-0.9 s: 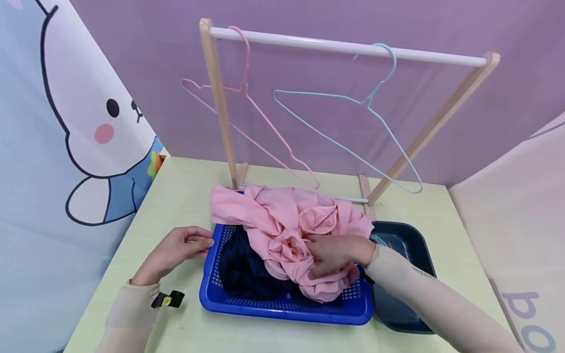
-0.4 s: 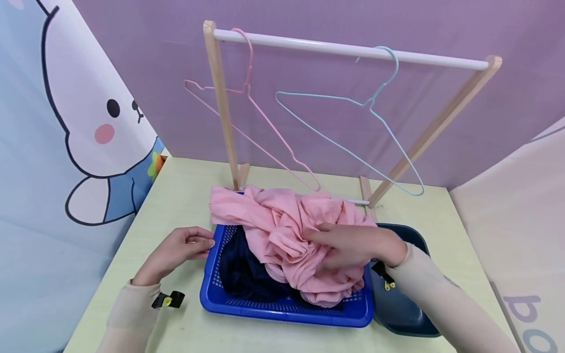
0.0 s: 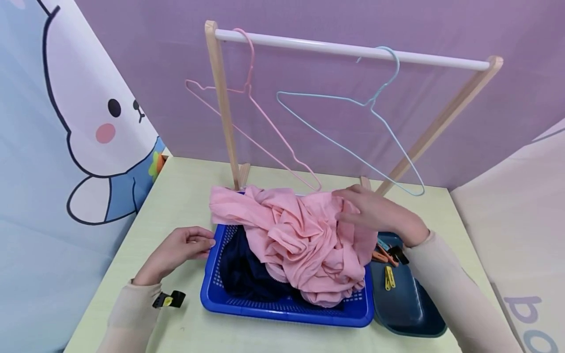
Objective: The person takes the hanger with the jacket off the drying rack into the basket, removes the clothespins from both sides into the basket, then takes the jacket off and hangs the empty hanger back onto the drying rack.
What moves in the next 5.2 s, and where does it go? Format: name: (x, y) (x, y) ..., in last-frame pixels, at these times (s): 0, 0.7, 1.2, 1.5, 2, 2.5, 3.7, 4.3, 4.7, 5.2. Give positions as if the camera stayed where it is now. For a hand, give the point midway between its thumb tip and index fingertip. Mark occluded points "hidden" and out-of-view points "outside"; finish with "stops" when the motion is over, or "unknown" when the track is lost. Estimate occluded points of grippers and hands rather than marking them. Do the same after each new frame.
pink jacket: (300, 242) (301, 242) (293, 244) (290, 242) (289, 241) (293, 253) hidden (294, 245) stops
right hand: (333, 208) (343, 201) (302, 241) (298, 267) (298, 262) (265, 226) unknown

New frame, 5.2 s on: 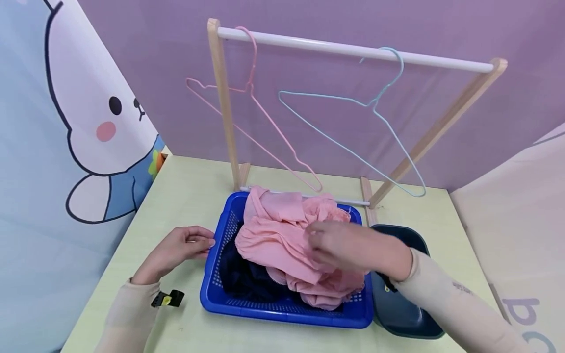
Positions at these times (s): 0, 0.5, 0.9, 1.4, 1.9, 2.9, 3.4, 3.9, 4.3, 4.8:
pink jacket: (295, 247) (303, 246) (302, 246) (301, 246) (294, 250) (292, 247) (297, 260) (297, 258) (301, 257) (297, 261)
right hand: (313, 254) (299, 201) (297, 206) (307, 202) (310, 259) (294, 282) (262, 226) (277, 224) (327, 268) (317, 279)

